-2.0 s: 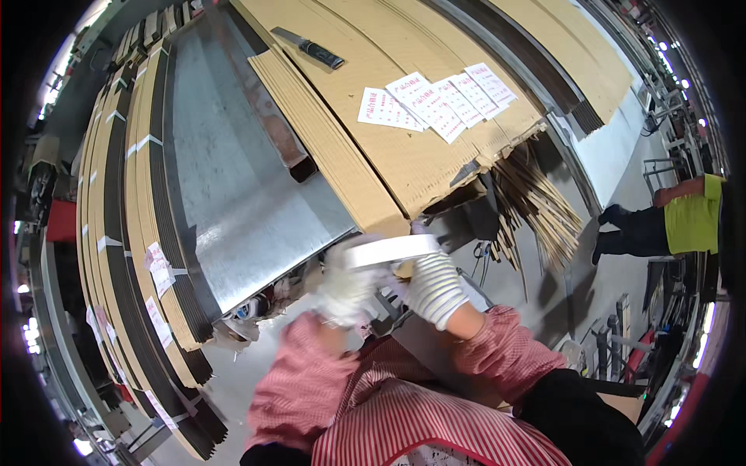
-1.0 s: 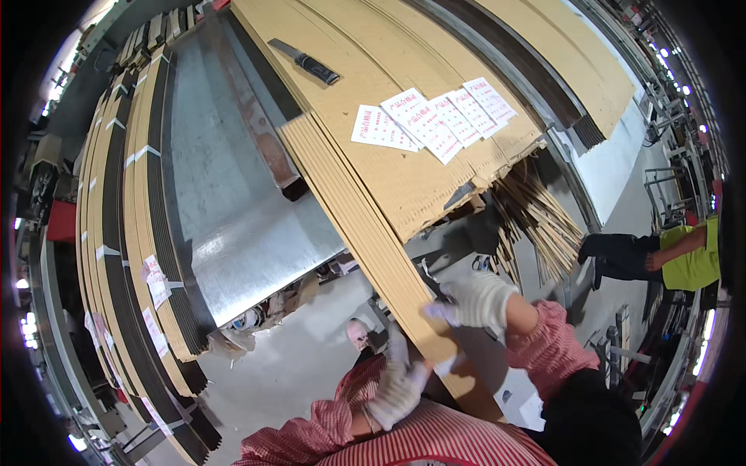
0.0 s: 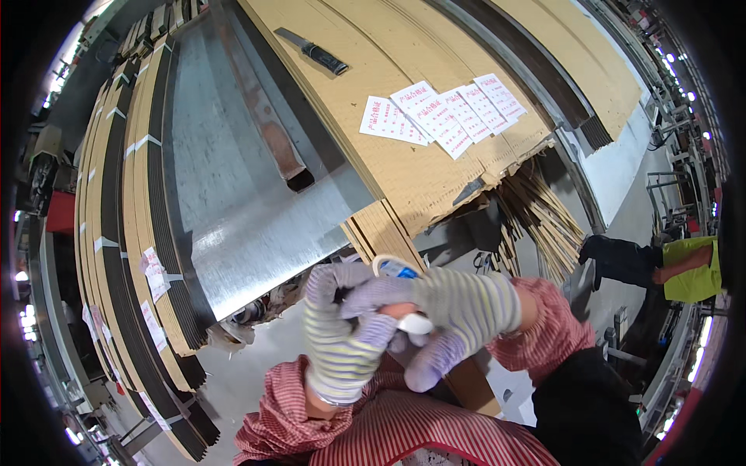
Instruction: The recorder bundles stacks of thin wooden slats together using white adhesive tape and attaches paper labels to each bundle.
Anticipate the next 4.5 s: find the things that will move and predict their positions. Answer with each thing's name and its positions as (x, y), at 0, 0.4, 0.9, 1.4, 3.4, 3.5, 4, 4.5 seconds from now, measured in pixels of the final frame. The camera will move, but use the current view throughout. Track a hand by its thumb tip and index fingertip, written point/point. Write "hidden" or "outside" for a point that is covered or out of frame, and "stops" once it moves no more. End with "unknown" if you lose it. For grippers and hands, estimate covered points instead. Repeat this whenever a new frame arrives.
white tape roll: (399, 280) (469, 254) (452, 272) (426, 276) hidden (581, 336) hidden hidden
bundle of tan slats: (457, 373) (435, 345) (431, 337) (447, 356) (447, 356) (453, 367) (483, 419) (373, 461)
rusty square metal tube: (261, 111) (261, 111) (267, 135) (273, 145) (272, 70) stops
left hand: (404, 314)/(359, 260) (289, 205)/(247, 188) (330, 198)/(280, 179) (413, 313)/(399, 294) (349, 124)/(304, 96) (487, 326)/(504, 261) (473, 441)/(496, 412) (352, 432)/(370, 421)
right hand: (412, 390)/(353, 305) (414, 340)/(430, 245) (403, 318)/(422, 260) (413, 328)/(395, 247) (531, 274)/(518, 261) (580, 335)/(580, 324) (544, 400)/(555, 390) outside/(377, 449)

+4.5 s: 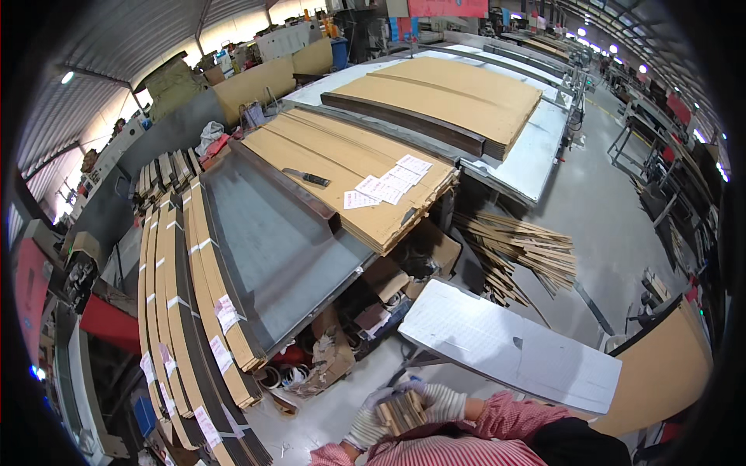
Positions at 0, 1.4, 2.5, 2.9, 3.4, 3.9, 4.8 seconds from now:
white tape roll: hidden (456, 305) (475, 244) (457, 243) (395, 172) (393, 249) (417, 243)
bundle of tan slats: (402, 414) (247, 252) (221, 227) stops
bundle of tan slats: hidden hidden (301, 174) (301, 174) (301, 174) (306, 190) (317, 197)
black-handled knife: (307, 177) (307, 177) (222, 281) (220, 303) stops
white paper label with red print: (358, 200) (358, 200) (358, 200) (352, 199) (351, 224) (346, 228) (380, 248)
left hand: (379, 394)/(395, 391) (296, 300)/(297, 295) (240, 285)/(227, 272) (357, 223)/(353, 200) (348, 231)/(335, 216) (353, 226)/(346, 227) (388, 250)/(380, 250)
right hand: (410, 412)/(392, 378) (450, 326)/(444, 309) (459, 244)/(472, 245) (442, 260)/(444, 255) (386, 190)/(383, 184) (377, 239)/(372, 248) (400, 255)/(406, 256)

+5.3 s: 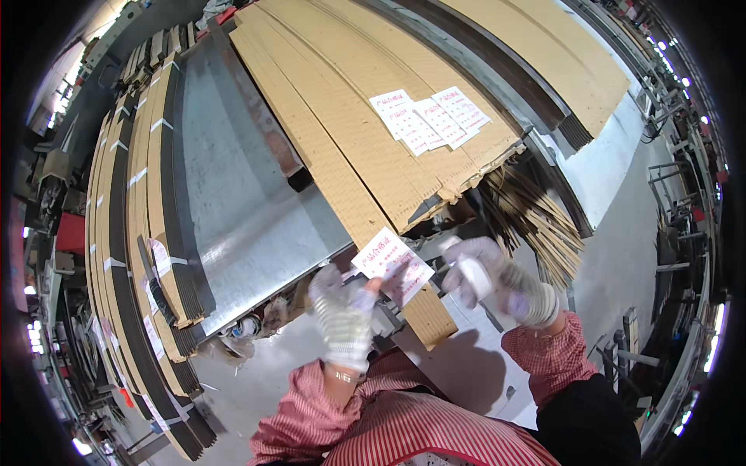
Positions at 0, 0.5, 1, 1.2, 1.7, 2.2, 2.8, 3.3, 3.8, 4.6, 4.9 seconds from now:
white tape roll: (469, 268) (427, 247) (343, 292) (411, 253) hidden hidden (429, 251) (383, 283) (424, 250) (414, 265) hidden
bundle of tan slats: (315, 146) (315, 146) (312, 151) (298, 153) (320, 146) (382, 236) (383, 242) (372, 230) (372, 230) (379, 236) (401, 248)
white paper label with red print: (393, 267) (397, 267) (387, 254) (380, 243) (391, 248) (473, 381) (478, 388) (487, 404) (489, 401) (491, 399) hidden
left hand: (385, 286)/(337, 266) (379, 286)/(375, 288) (353, 288)/(357, 288) (398, 267)/(394, 257) (427, 273)/(406, 231) (434, 368)/(420, 318) (393, 267)/(364, 261) (360, 289)/(339, 281) (385, 275)/(385, 274) (421, 270)/(404, 247) (428, 272)/(404, 229)
right hand: (497, 305)/(453, 257) (418, 264)/(414, 258) (396, 287)/(406, 238) (390, 303)/(402, 251) (438, 261)/(440, 258) (484, 333)/(486, 323) (402, 253)/(418, 260) (390, 335)/(335, 289) (415, 259)/(415, 265) (399, 281)/(397, 229) (434, 256)/(434, 252)

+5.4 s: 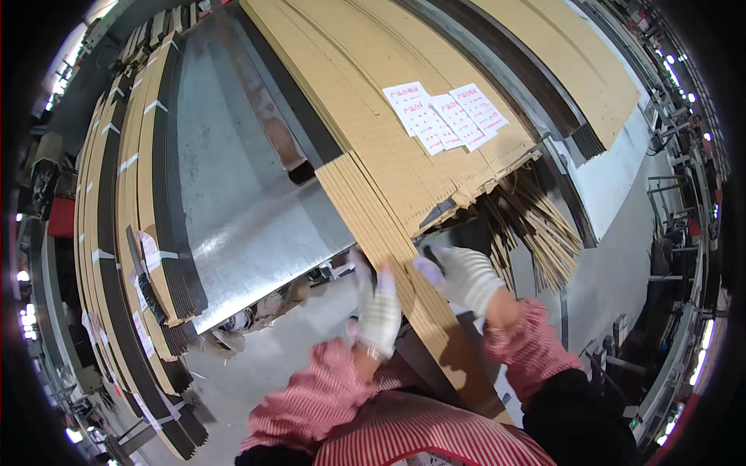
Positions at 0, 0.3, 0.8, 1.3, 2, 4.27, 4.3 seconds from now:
white tape roll: hidden hidden (428, 278) (424, 250) (427, 264) hidden hidden
bundle of tan slats: (431, 320) (439, 333) (440, 337) (440, 337) (444, 343) (404, 448) (392, 447)
left hand: (396, 281)/(364, 269) (397, 281)/(371, 266) (397, 299)/(365, 267) (382, 273)/(382, 280) (417, 264)/(402, 248) (394, 464)/(392, 433) outside/(386, 433)
right hand: (417, 264)/(437, 259) (423, 261)/(441, 256) (433, 313)/(402, 262) (419, 260)/(410, 255) (410, 297)/(438, 231) (415, 423)/(406, 414) (404, 426)/(395, 417)

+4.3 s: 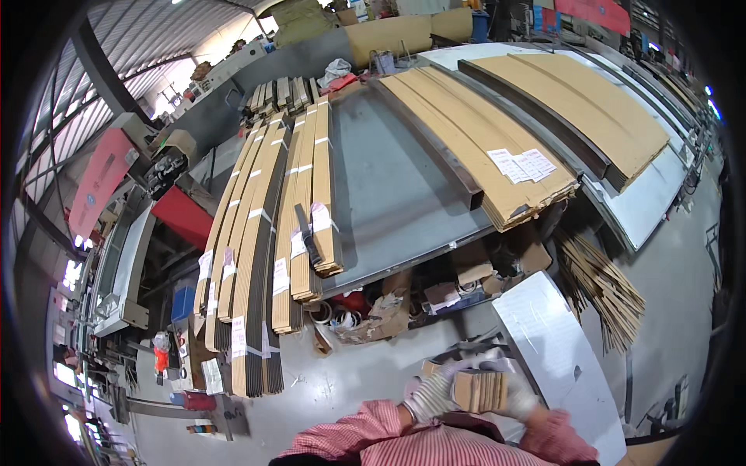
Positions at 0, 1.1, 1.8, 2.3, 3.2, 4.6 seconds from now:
white tape roll: hidden (472, 337) hidden hidden (562, 267) (553, 246)
bundle of tan slats: (480, 390) (473, 361) (496, 229) (349, 154) stops
bundle of tan slats: hidden hidden hidden (443, 140) (443, 140) (465, 157)
rusty square metal tube: (434, 143) (434, 143) (434, 143) (444, 135) (442, 161) (442, 161)
white paper label with red print: hidden hidden (615, 337) (364, 188) stops
white paper label with red print: (501, 160) (501, 160) (501, 160) (501, 160) (491, 194) (515, 240)
left hand: (476, 402)/(481, 365) (452, 355)/(455, 323) (526, 274)/(521, 260) (489, 197)/(481, 179) (481, 186)/(468, 179) (517, 238)/(509, 235)
right hand: (495, 362)/(487, 360) (458, 334)/(451, 333) (538, 322)/(537, 311) (543, 282)/(546, 286) (552, 264)/(553, 272) (537, 244)/(538, 250)

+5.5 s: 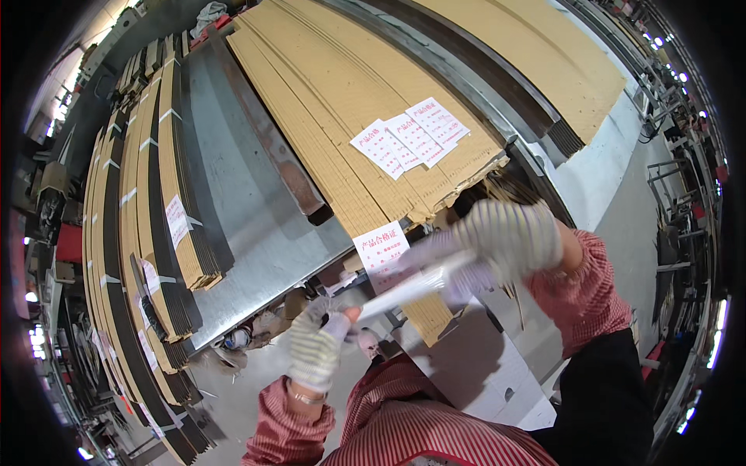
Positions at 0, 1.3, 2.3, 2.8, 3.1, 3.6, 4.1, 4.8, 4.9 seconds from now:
white tape roll: (452, 266) hidden (424, 262) (445, 274) (440, 279) (427, 289) (400, 308) (367, 285) (328, 285)
bundle of tan slats: (321, 151) (329, 143) (375, 245) (391, 267) (396, 264) (387, 258) (374, 261) (384, 268) (390, 267)
left hand: (363, 310)/(359, 312) (426, 277)/(407, 239) (393, 284)/(373, 272) (409, 285)/(375, 272) (399, 272)/(369, 264) (392, 262)/(367, 259) (371, 301)/(364, 290) (364, 286)/(366, 294) (346, 284)/(353, 284)
right hand: (438, 295)/(414, 259) (435, 257)/(437, 252) (401, 273)/(415, 256) (423, 283)/(436, 268) (416, 272)/(428, 266) (404, 256)/(415, 259) (423, 355)/(348, 282) (389, 290)/(408, 243) (394, 294)/(412, 242)

